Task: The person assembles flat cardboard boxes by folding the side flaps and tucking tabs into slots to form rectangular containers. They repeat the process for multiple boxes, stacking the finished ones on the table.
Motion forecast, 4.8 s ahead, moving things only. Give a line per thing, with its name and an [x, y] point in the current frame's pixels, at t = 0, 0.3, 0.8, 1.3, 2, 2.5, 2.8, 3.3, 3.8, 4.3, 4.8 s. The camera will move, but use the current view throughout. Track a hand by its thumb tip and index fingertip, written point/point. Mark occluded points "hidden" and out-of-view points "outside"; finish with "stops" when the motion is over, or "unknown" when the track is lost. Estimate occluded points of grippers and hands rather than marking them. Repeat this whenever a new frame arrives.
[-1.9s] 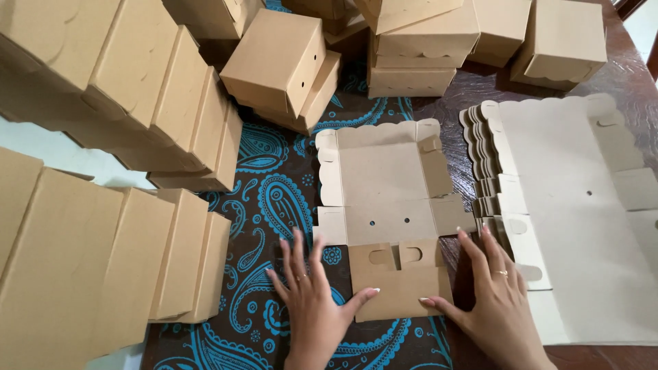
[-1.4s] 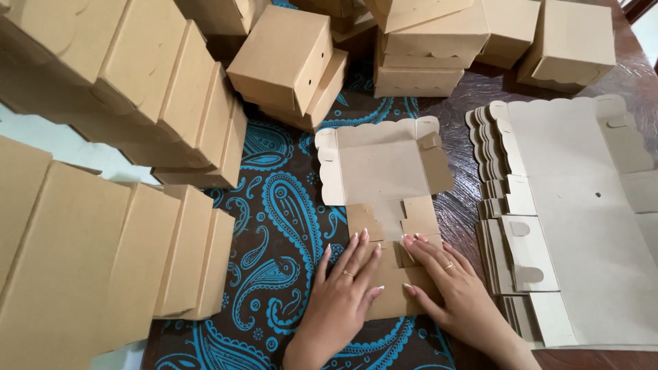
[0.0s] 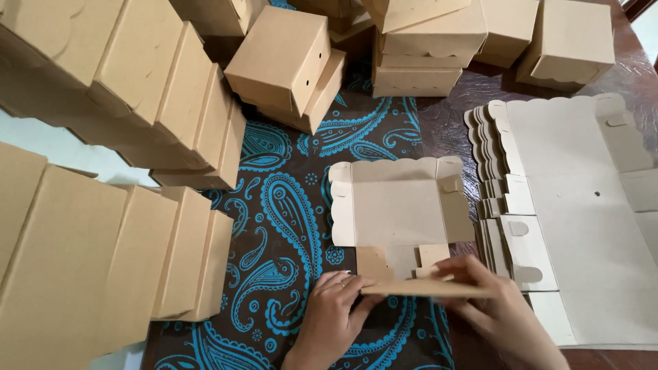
brown cardboard box with scalloped lid: [401, 234] [402, 228] [403, 227] [401, 228] [410, 275] [412, 273] [412, 273] [412, 274] [412, 276] [419, 275] [400, 250]
left hand: [382, 298]/[376, 282] [379, 276]/[380, 248] [384, 271]/[368, 227] [383, 275]/[375, 235] [390, 294]/[365, 221] [404, 297]/[381, 229] [403, 297]/[382, 229] [404, 297]/[383, 229] [398, 295]/[401, 248] [375, 287]/[382, 271] [377, 263]/[343, 259]
right hand: [441, 302]/[438, 276] [451, 276]/[453, 249] [447, 256]/[456, 246] [422, 275]/[434, 234] [427, 292]/[450, 215] [461, 275]/[461, 222] [530, 251]/[517, 209] [589, 243]/[552, 208] [456, 357]/[426, 285] [480, 294]/[448, 276] [428, 271]/[459, 272]

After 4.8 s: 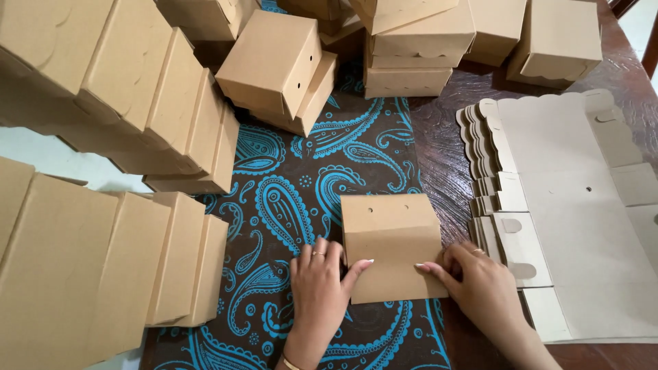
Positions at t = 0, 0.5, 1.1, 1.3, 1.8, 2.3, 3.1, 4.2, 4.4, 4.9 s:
brown cardboard box with scalloped lid: [394, 249] [392, 255] [398, 273] [403, 245] [396, 219] [394, 234] [400, 241] [406, 224] [417, 214] [429, 229]
left hand: [371, 262]/[337, 259] [400, 328]/[370, 233] [368, 265]/[390, 243] [382, 197]/[362, 161] [361, 144]/[341, 83] [401, 134]/[397, 137] [426, 158]/[427, 137] [395, 128]/[365, 78] [385, 151]/[370, 102] [431, 177]/[409, 109]
right hand: [422, 269]/[453, 270] [411, 317]/[410, 239] [466, 262]/[439, 257] [451, 223]/[454, 199] [433, 168]/[457, 118] [418, 193]/[432, 124] [450, 146]/[458, 151] [478, 141]/[468, 112] [507, 126]/[496, 96] [433, 152]/[442, 150]

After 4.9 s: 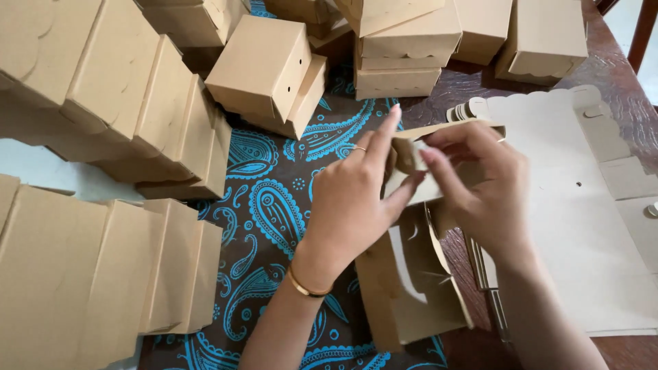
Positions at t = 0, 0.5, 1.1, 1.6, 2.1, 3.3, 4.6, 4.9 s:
brown cardboard box with scalloped lid: [419, 228] [432, 231] [432, 227] [433, 223] [425, 213] [408, 217] [385, 212] [378, 212]
left hand: [420, 177]/[396, 110] [418, 172]/[408, 123] [417, 150]/[412, 161] [415, 146]/[411, 147] [383, 136]/[364, 90] [456, 158]/[416, 163] [427, 222]/[432, 197] [418, 226]/[425, 200]
right hand: [421, 152]/[430, 150] [439, 141]/[442, 152] [435, 149]/[438, 138] [434, 153]/[437, 128] [424, 190]/[422, 124] [444, 240]/[461, 226] [442, 208]/[445, 220] [433, 212]/[432, 224]

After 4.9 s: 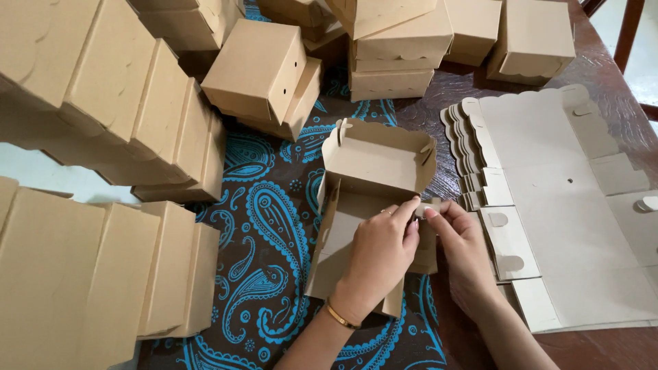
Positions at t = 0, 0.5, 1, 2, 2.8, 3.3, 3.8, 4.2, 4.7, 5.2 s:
brown cardboard box with scalloped lid: [374, 211] [371, 211] [398, 205] [429, 242] [424, 235] [417, 234] [411, 232] [400, 228] [401, 233] [377, 228]
left hand: [414, 224]/[420, 199] [416, 236]/[414, 209] [369, 245]/[357, 212] [416, 297]/[388, 222] [370, 244]/[372, 263] [373, 247]/[379, 250] [361, 242]/[362, 252] [349, 243]/[340, 234] [374, 320]/[346, 299] [309, 243]/[326, 235]
right hand: [428, 210]/[427, 222] [420, 212]/[421, 208] [445, 211]/[442, 204] [405, 223]/[416, 229] [394, 252]/[381, 230] [387, 252]/[378, 227] [379, 262]/[366, 233] [401, 278]/[390, 234] [455, 285]/[439, 264] [357, 199]/[350, 170]

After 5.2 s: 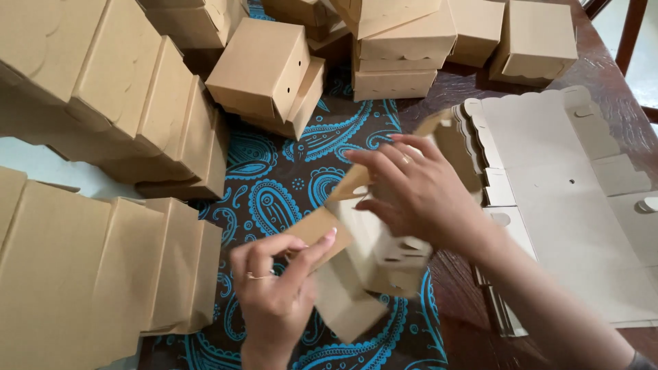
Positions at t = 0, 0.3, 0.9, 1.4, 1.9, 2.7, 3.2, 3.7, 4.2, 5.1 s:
brown cardboard box with scalloped lid: [380, 226] [329, 189] [327, 229] [344, 257] [345, 269] [412, 268] [409, 266] [420, 268] [419, 268] [395, 254]
left hand: [313, 241]/[330, 232] [253, 219]/[286, 206] [357, 189]/[366, 168] [391, 225]/[401, 207] [392, 237]/[405, 208] [363, 226]/[326, 182] [356, 225]/[349, 205] [367, 219]/[360, 234] [356, 225]/[356, 228] [331, 296]/[359, 259]
right hand: [361, 198]/[354, 169] [383, 132]/[350, 127] [379, 209]/[403, 196] [418, 217]/[423, 233] [418, 226]/[415, 229] [486, 204]/[456, 193] [404, 232]/[402, 211] [390, 230]/[382, 206] [387, 235]/[381, 209] [471, 262]/[450, 214]

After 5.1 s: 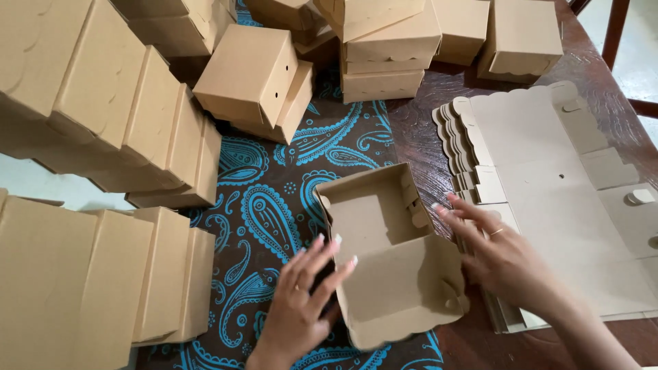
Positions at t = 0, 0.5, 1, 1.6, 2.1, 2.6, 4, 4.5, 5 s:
brown cardboard box with scalloped lid: [387, 255] [391, 279] [376, 263] [384, 269] [398, 281] [411, 286] [407, 292] [403, 299] [406, 298]
left hand: [325, 299]/[350, 261] [357, 318]/[335, 288] [334, 269]/[318, 251] [341, 273]/[326, 248] [358, 281]/[339, 239] [368, 269]/[353, 254] [344, 269]/[354, 251] [334, 273]/[346, 256] [337, 276]/[349, 258]
right hand: [464, 260]/[440, 213] [444, 293]/[435, 269] [431, 257]/[432, 232] [423, 270]/[436, 239] [474, 218]/[454, 237] [463, 213]/[447, 235] [468, 219]/[442, 236] [465, 240]/[457, 251] [464, 248]/[450, 254]

